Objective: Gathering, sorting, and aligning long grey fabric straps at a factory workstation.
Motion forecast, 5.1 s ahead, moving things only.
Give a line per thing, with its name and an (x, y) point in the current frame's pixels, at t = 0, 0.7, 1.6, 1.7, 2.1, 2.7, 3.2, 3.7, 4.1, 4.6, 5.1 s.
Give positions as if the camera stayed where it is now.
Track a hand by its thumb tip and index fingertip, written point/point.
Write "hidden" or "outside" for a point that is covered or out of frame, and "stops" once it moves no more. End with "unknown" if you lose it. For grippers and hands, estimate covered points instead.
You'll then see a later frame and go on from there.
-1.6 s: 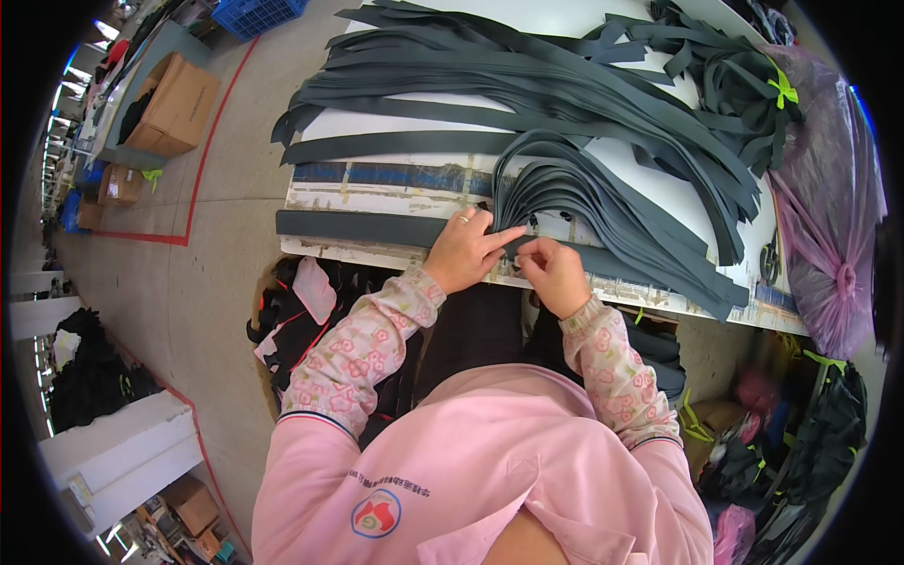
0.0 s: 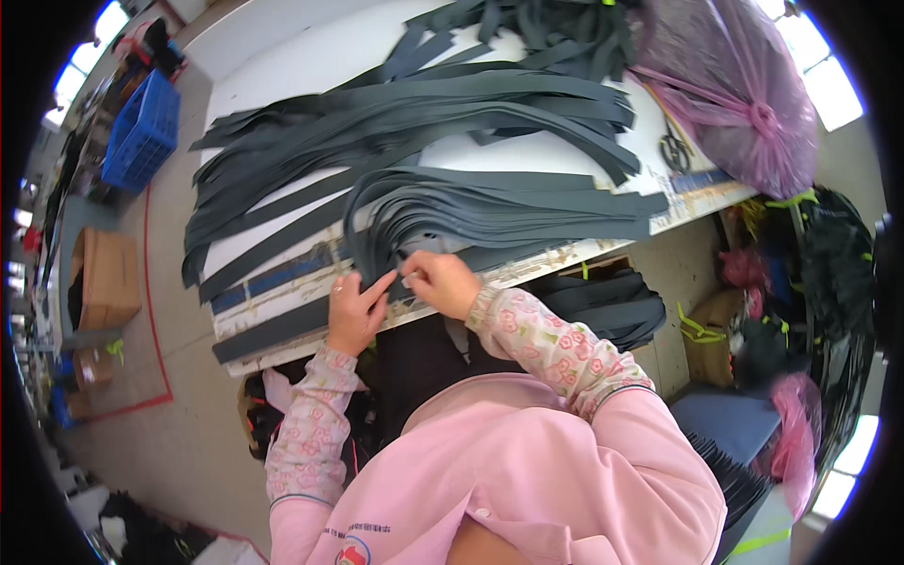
small white marking chalk: (405, 280) (408, 294) (518, 262) (523, 250) (427, 256) (404, 292) (520, 250) (521, 257) (471, 302) (410, 278) (414, 288)
left hand: (382, 298)/(394, 273) (395, 291)/(407, 265) (400, 302)/(401, 271) (400, 300)/(403, 270) (381, 296)/(395, 273) (393, 294)/(406, 267) (396, 299)/(404, 269) (399, 299)/(404, 270) (394, 295)/(405, 271) (398, 287)/(405, 260) (399, 288)/(409, 263)
right hand: (415, 276)/(412, 267) (414, 292)/(411, 286) (526, 253)/(524, 250) (525, 251)/(522, 249) (429, 262)/(425, 236) (409, 291)/(410, 288) (521, 249)/(520, 247) (526, 255)/(526, 252) (480, 299)/(467, 283) (418, 274)/(417, 272) (416, 287)/(417, 283)

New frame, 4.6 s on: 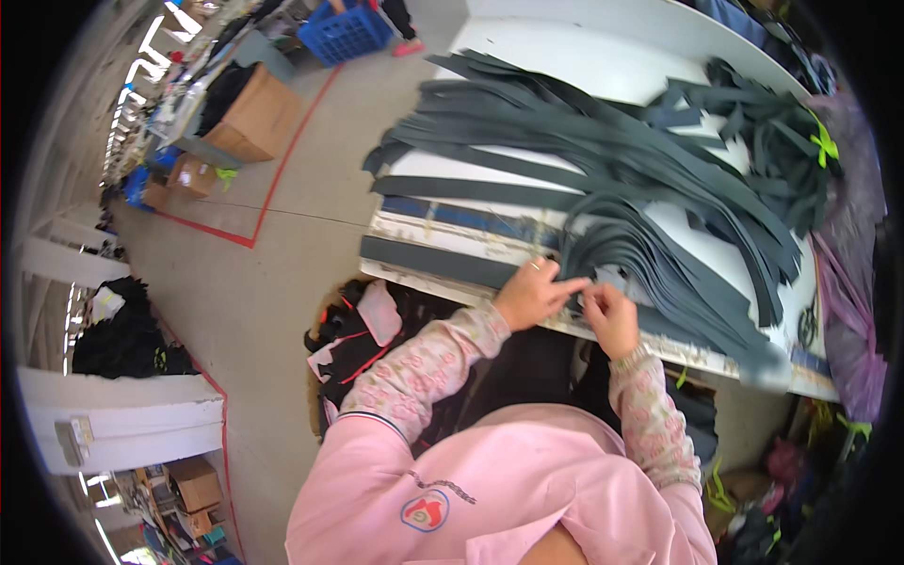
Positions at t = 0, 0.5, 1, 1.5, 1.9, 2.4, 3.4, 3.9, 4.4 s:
small white marking chalk: (581, 299) (576, 310) (571, 314) (667, 338) (663, 339) (602, 308) (577, 314) (662, 339) (664, 343)
left hand: (567, 300)/(590, 284) (567, 302)/(592, 288) (565, 301)/(590, 287) (557, 313)/(581, 289) (557, 311)/(580, 288) (550, 300)/(576, 288) (562, 302)/(589, 290) (554, 314)/(579, 292) (559, 312)/(584, 289)
right hand: (590, 301)/(588, 299) (579, 310)/(581, 307) (584, 313)/(583, 309) (672, 339)/(672, 337) (671, 337)/(671, 334) (599, 322)/(598, 296) (587, 313)/(587, 310) (667, 340)/(668, 339) (665, 344)/(663, 339)

